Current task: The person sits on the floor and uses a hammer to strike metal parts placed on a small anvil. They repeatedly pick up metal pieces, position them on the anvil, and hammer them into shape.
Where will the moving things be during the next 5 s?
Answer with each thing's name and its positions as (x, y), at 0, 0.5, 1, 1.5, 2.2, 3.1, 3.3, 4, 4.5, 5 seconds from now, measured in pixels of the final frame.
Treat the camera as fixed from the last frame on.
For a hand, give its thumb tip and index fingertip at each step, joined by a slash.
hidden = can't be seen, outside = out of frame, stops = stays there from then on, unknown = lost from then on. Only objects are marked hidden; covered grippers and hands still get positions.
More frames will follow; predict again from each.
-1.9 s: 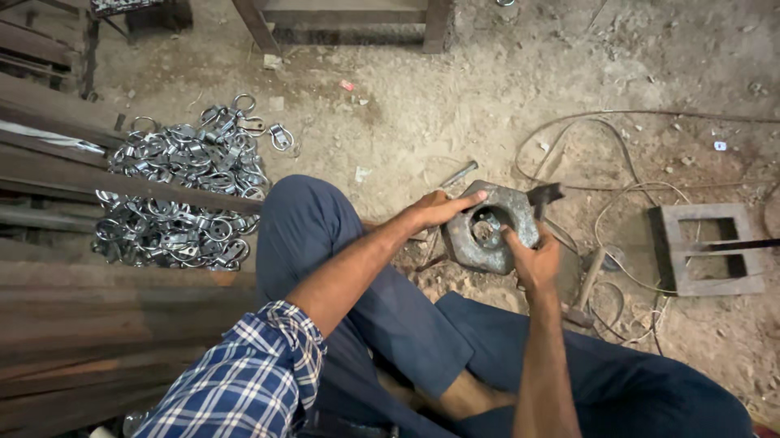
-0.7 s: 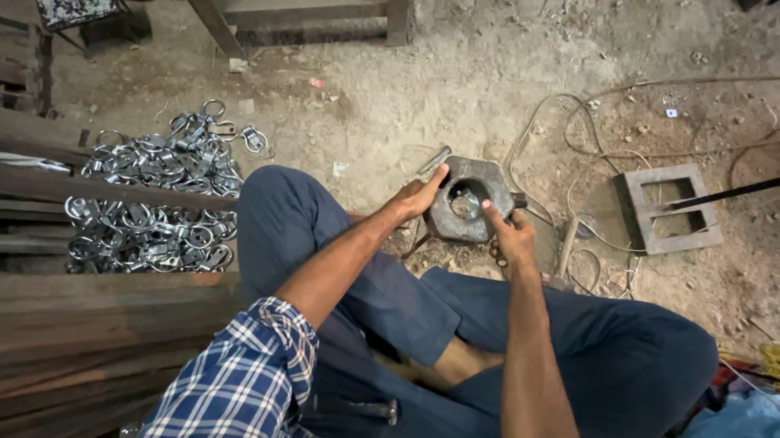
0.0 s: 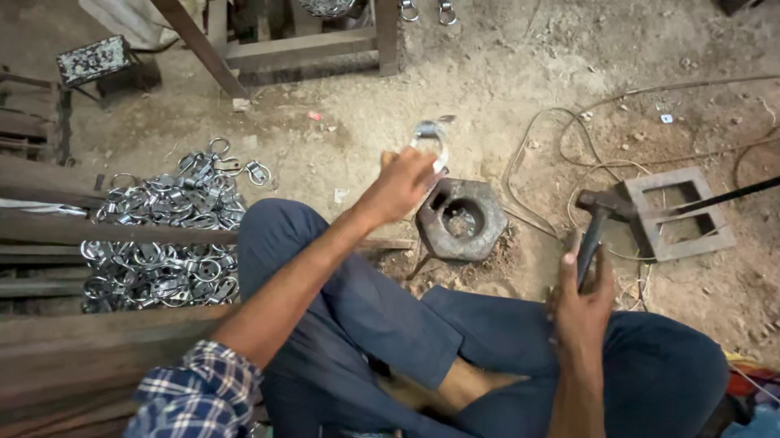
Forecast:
hammer with dark metal handle: (592, 236) (546, 198) (472, 185) (471, 204) (476, 169) (481, 181) (496, 182) (469, 189) (469, 190) (461, 189)
shiny metal ring with flat tab: (429, 140) (447, 190) (441, 199) (448, 202) (426, 189) (431, 190) (432, 190) (433, 182) stops
left hand: (438, 177)/(435, 165) (435, 232)/(430, 223) (433, 235)/(421, 228) (437, 226)/(455, 177) (429, 171)/(419, 174) (440, 188)/(423, 174) (443, 187)/(419, 167) (437, 197)/(437, 171) (433, 194)/(439, 169) (433, 192)/(440, 167)
right hand: (564, 257)/(591, 243) (519, 254)/(548, 220) (478, 244)/(485, 205) (479, 257)/(490, 222) (486, 239)/(503, 209) (488, 245)/(501, 213) (499, 245)/(516, 212) (484, 244)/(494, 208) (484, 247)/(497, 223) (476, 244)/(487, 223)

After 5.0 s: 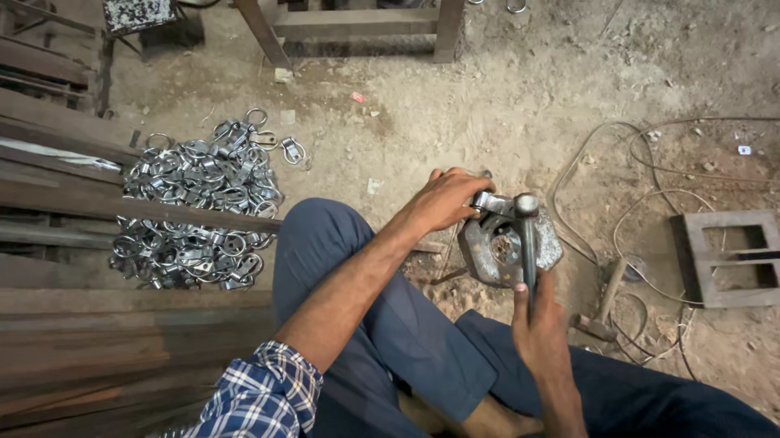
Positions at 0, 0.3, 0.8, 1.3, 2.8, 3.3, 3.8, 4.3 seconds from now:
hammer with dark metal handle: (528, 241) (527, 240) (533, 239) (546, 246) (528, 246) stops
left hand: (478, 218)/(490, 193) (478, 217)/(490, 192) (481, 216)/(494, 184) (477, 217)/(494, 182) (473, 215)/(493, 185) (462, 205)/(491, 182) (467, 218)/(470, 173) (485, 205)/(464, 172)
right hand: (522, 286)/(536, 263) (520, 286)/(536, 260) (525, 284)/(535, 264) (530, 284)/(537, 273) (515, 290)/(530, 276) (515, 288)/(527, 280) (520, 285)/(526, 279) (516, 286)/(530, 270)

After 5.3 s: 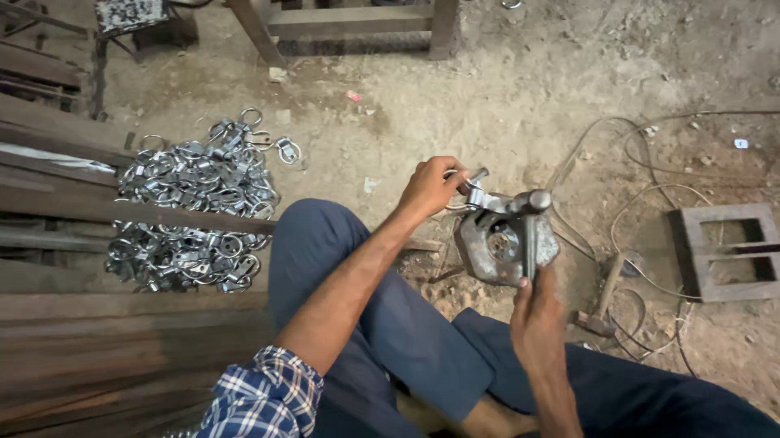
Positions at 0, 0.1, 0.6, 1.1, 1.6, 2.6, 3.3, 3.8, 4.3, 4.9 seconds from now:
shiny metal ring with flat tab: (474, 195) (472, 195) (468, 189) (479, 187) (476, 192) (473, 187) (475, 172) stops
left hand: (468, 173)/(465, 175) (465, 173)/(462, 173) (461, 174)/(443, 178) (475, 191)/(457, 175) (476, 192)/(452, 177) (475, 190)/(452, 175) (475, 177)/(450, 165) (475, 179)/(450, 163) (480, 182)/(451, 164) (483, 168)/(459, 151)
right hand: (526, 280)/(536, 261) (524, 282)/(534, 263) (515, 282)/(537, 245) (524, 282)/(544, 246) (532, 280)/(547, 243) (518, 281)/(533, 240) (518, 281)/(534, 243) (515, 281)/(529, 240) (517, 283)/(530, 241) (521, 290)/(537, 257)

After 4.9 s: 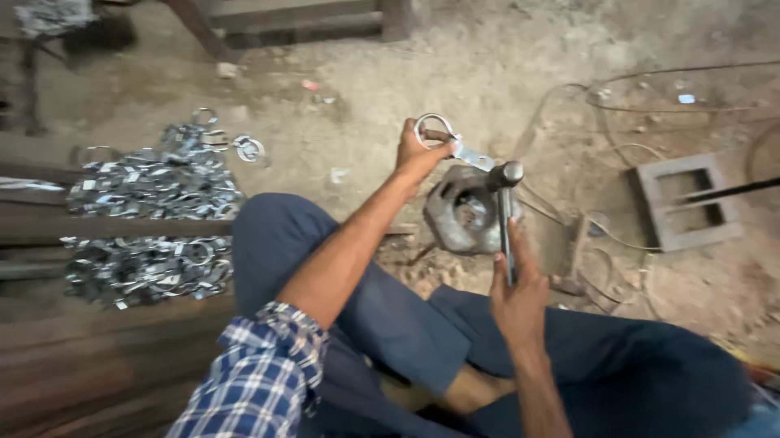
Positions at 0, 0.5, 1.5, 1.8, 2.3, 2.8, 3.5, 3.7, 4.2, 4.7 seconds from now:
hammer with dark metal handle: (506, 214) (513, 201) (522, 200) (509, 207) (513, 210) (522, 203) (500, 208) stops
shiny metal ring with flat tab: (452, 144) (465, 149) stops
left hand: (456, 141)/(431, 127) (453, 123)/(454, 123) (482, 152)/(459, 128) (479, 154)/(458, 132) (480, 158)/(458, 135) (479, 156)/(456, 131) (474, 154)/(452, 133) stops

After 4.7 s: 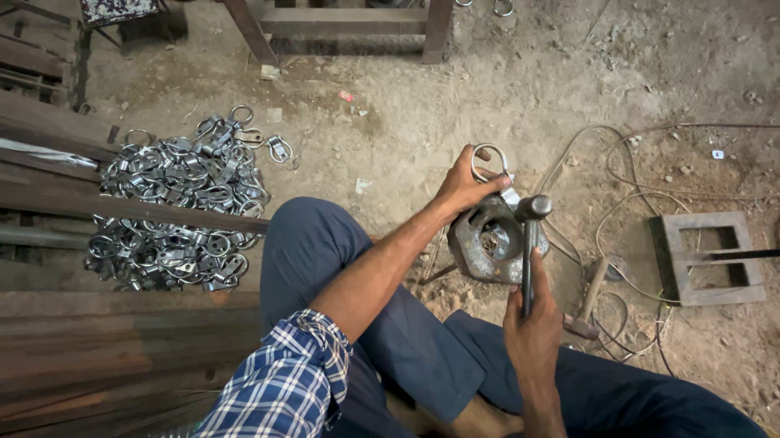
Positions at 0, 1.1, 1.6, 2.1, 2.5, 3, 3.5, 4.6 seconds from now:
hammer with dark metal handle: (530, 245) (531, 245) (529, 246) (529, 246) (530, 245) (531, 245) (554, 243) (529, 245)
right hand: (518, 290)/(539, 248) (518, 290)/(538, 248) (518, 289)/(538, 249) (518, 290)/(538, 250) (518, 287)/(538, 248) (523, 284)/(539, 249) (538, 286)/(559, 256) (519, 286)/(536, 253)

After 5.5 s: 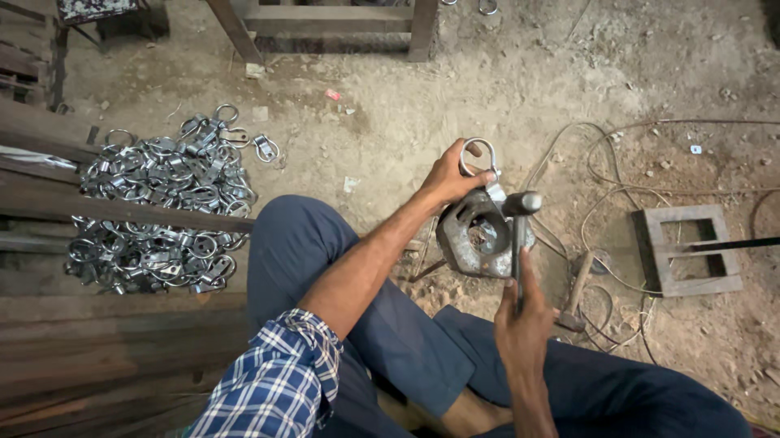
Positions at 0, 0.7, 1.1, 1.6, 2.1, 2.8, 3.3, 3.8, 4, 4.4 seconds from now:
hammer with dark metal handle: (518, 241) (528, 241) (514, 241) (519, 243) (513, 242) (509, 245) (523, 242) (543, 238) (525, 240) (520, 239)
shiny metal ring with flat tab: (489, 173) (488, 176) (486, 174) (489, 174) (487, 174) (487, 175) (488, 173) (489, 175) (484, 173) (448, 154)
left hand: (491, 178)/(477, 155) (490, 180)/(474, 158) (488, 178)/(474, 157) (490, 181)/(474, 159) (489, 179)/(474, 158) (488, 180)/(474, 159) (489, 179)/(473, 159) (492, 178)/(477, 157) (487, 175)/(473, 153) (462, 152)/(457, 149)
right hand: (512, 281)/(528, 247) (514, 281)/(533, 249) (506, 283)/(521, 250) (510, 284)/(526, 249) (505, 283)/(520, 251) (503, 283)/(518, 252) (514, 281)/(534, 248) (526, 283)/(549, 249) (515, 280)/(533, 247) (514, 279)/(529, 247)

